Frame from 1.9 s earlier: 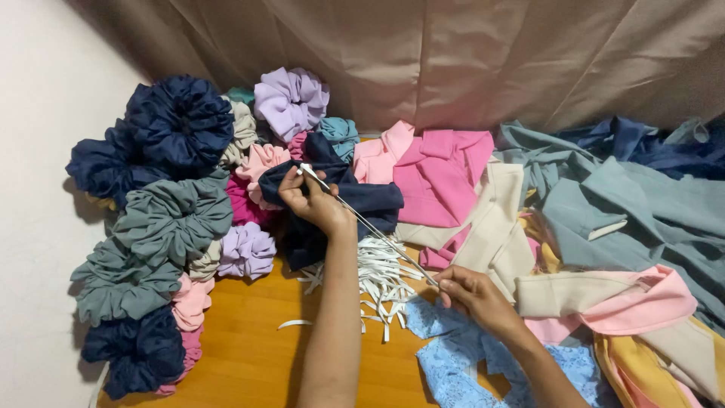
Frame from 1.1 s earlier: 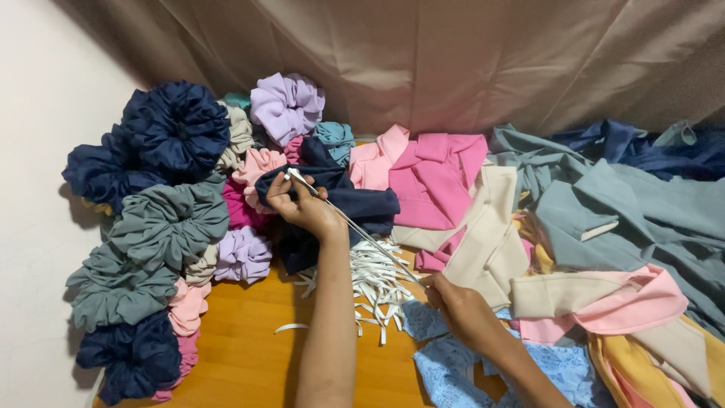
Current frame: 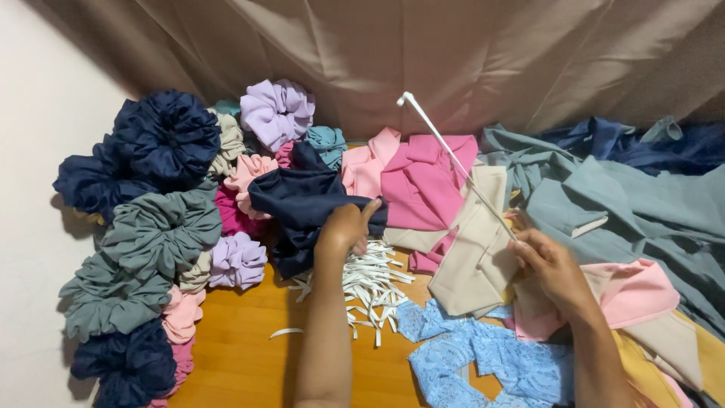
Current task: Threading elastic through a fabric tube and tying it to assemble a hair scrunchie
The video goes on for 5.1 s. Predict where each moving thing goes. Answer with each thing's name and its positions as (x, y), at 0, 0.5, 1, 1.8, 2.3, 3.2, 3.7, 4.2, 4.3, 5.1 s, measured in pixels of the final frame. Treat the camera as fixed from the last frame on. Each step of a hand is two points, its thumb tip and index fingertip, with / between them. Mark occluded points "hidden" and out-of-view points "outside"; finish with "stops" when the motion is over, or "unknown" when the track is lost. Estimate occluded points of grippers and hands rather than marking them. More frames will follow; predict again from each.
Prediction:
navy fabric tube: (314, 210) (304, 207) (304, 209) (307, 207) (339, 206) (335, 208) (348, 206) (339, 221) (346, 228) (350, 230)
thin metal threading rod: (461, 168) (462, 226) (459, 230) (465, 233) hidden hidden hidden hidden hidden hidden
white elastic strip: (457, 162) (457, 223) (455, 227) (462, 231) hidden hidden hidden hidden hidden hidden
left hand: (380, 198)/(369, 239) (362, 193)/(350, 203) (361, 192)/(361, 195) (389, 198)/(389, 197) (484, 246)/(501, 241) (425, 220)/(425, 214) (468, 242)/(462, 198) (429, 268)/(441, 261) (451, 281)/(459, 274) (436, 276)/(454, 272)
right hand: (513, 246)/(503, 244) (532, 268)/(526, 278) (528, 269)/(530, 284) (544, 273)/(537, 281) (516, 261)/(507, 253) (513, 267)/(498, 250) (489, 266)/(468, 245) (495, 297)/(469, 271) (486, 300)/(464, 261) (500, 312)/(475, 266)

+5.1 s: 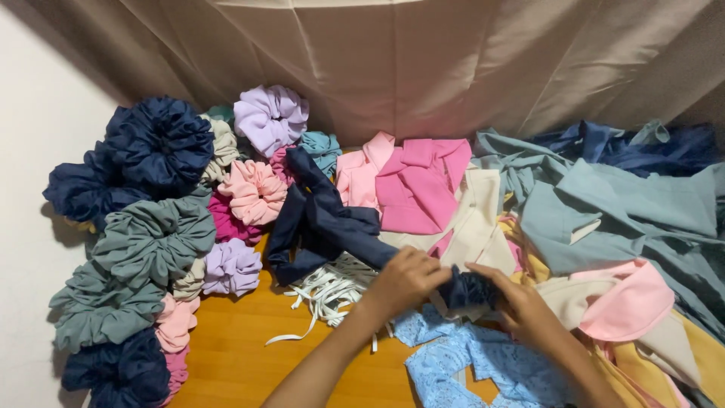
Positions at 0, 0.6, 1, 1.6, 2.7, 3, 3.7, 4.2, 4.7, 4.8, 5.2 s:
navy fabric tube: (346, 232) (357, 230) (360, 244) (365, 235) (364, 249) (369, 255) (387, 238) (418, 266) (401, 251) (404, 255) (419, 264)
left hand: (432, 277)/(449, 272) (410, 266)/(433, 262) (480, 312)/(480, 297) (425, 271)/(438, 268) (458, 297)/(465, 301) (478, 317)/(463, 292) (469, 293)/(478, 286) (415, 242)/(416, 215) (483, 296)/(480, 289) (476, 302)/(493, 284) (387, 247)/(409, 237)
right hand: (495, 312)/(469, 266) (521, 328)/(496, 294) (508, 326)/(487, 292) (517, 323)/(487, 290) (511, 333)/(496, 277) (508, 335)/(478, 298) (517, 338)/(490, 290) (523, 338)/(488, 297) (514, 337)/(491, 299) (516, 332)/(493, 295) (525, 330)/(498, 292)

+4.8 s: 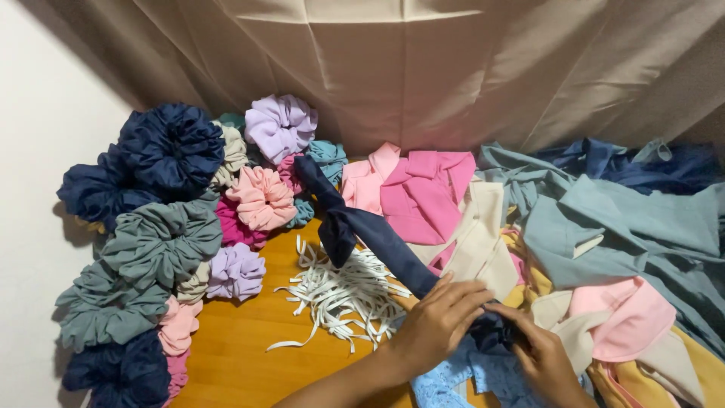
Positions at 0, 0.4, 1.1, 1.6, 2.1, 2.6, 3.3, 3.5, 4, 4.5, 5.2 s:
navy fabric tube: (406, 263) (420, 273) (440, 266) (418, 252) (432, 269) (435, 268) (450, 282) (457, 289) (445, 279) (446, 288) (439, 293)
left hand: (476, 312)/(494, 294) (389, 255)/(411, 246) (422, 252)/(439, 228) (471, 303)/(492, 300) (407, 252)/(407, 212) (473, 309)/(496, 292) (436, 266)/(446, 269) (441, 272)/(459, 269) (410, 258)/(429, 242) (425, 274)/(425, 264) (419, 270)/(411, 242)
right hand: (516, 344)/(493, 307) (525, 342)/(498, 304) (540, 343)/(506, 300) (523, 347)/(497, 305) (526, 341)/(500, 304) (522, 340)/(501, 301) (524, 341)/(496, 304) (526, 341)/(498, 305) (528, 342)/(500, 304) (529, 348)/(498, 309) (519, 349)/(492, 314)

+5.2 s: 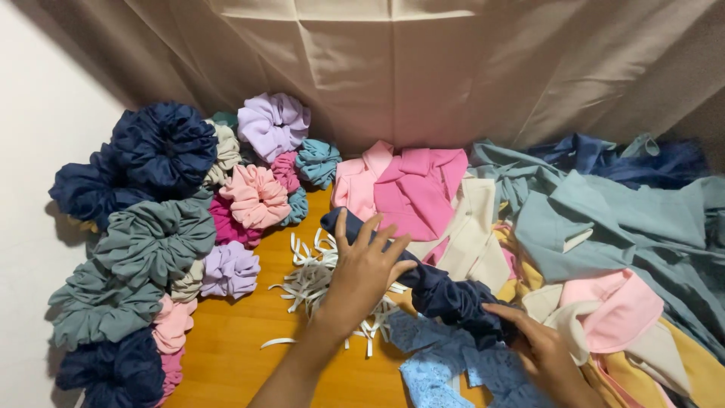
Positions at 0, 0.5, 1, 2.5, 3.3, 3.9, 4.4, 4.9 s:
navy fabric tube: (436, 289) (443, 290) (445, 292) (433, 276) (440, 271) (443, 273) (455, 272) (448, 281)
left hand: (417, 266)/(408, 238) (433, 270)/(429, 271) (436, 278)/(439, 263) (389, 227)/(380, 218) (390, 232)/(398, 221) (410, 243)/(408, 241) (470, 295)/(467, 297) (406, 248)/(413, 243)

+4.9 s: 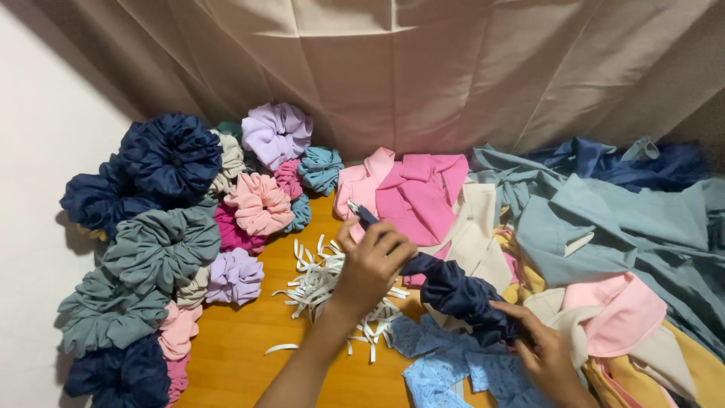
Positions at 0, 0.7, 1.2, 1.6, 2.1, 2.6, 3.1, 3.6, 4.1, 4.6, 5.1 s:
navy fabric tube: (451, 286) (453, 281) (456, 284) (458, 283) (460, 281) (459, 281) (453, 289) (452, 290) (451, 289) (439, 287) (434, 292)
thin metal threading rod: (355, 209) (371, 203) (375, 209) (378, 209) (383, 206) (385, 208) (378, 228) (377, 234) (377, 233) (359, 227) (350, 234)
white elastic strip: (352, 206) (369, 199) (373, 205) (376, 207) (380, 204) (382, 203) (371, 222) (373, 231) (373, 230) (351, 220) (333, 221)
left hand: (409, 254)/(416, 249) (373, 235)/(364, 220) (402, 238)/(396, 235) (401, 249)/(394, 236) (391, 249)/(386, 231) (357, 214)/(355, 198) (362, 220)/(358, 209) (360, 228)/(361, 222) (365, 226)/(360, 221) (334, 208)/(335, 206) (305, 202)/(316, 203)
right hand: (521, 342)/(494, 305) (518, 331)/(498, 302) (517, 328)/(496, 302) (517, 325)/(501, 300) (522, 321)/(506, 298) (524, 322)/(507, 299) (519, 324)/(502, 305) (516, 323)/(498, 305) (519, 323)/(502, 306) (507, 325)/(489, 306) (516, 337)/(486, 314)

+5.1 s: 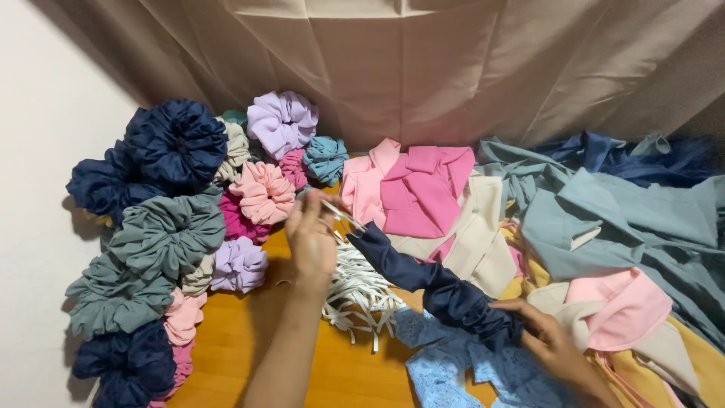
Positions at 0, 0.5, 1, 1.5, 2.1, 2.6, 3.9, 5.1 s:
navy fabric tube: (439, 286) (445, 272) (464, 256) (467, 264) (471, 268) (463, 270) (421, 272) (437, 233)
thin metal threading rod: (356, 227) (365, 216) (373, 205) (381, 195) (384, 199) (377, 203) hidden hidden
white elastic strip: (339, 213) (352, 206) (373, 209) (394, 213) (397, 216) (390, 217) (290, 188) hidden
left hand: (312, 194)/(323, 195) (343, 198)/(340, 194) (371, 210)/(366, 209) (402, 222)/(397, 221) (395, 221)/(394, 220) (391, 221)/(390, 219) (298, 195)/(295, 195) (293, 191)/(275, 184)
right hand: (521, 332)/(492, 309) (524, 322)/(506, 303) (533, 311)/(521, 290) (528, 313)/(514, 292) (528, 312)/(515, 290) (527, 317)/(508, 292) (519, 324)/(502, 301) (526, 271)/(516, 249)

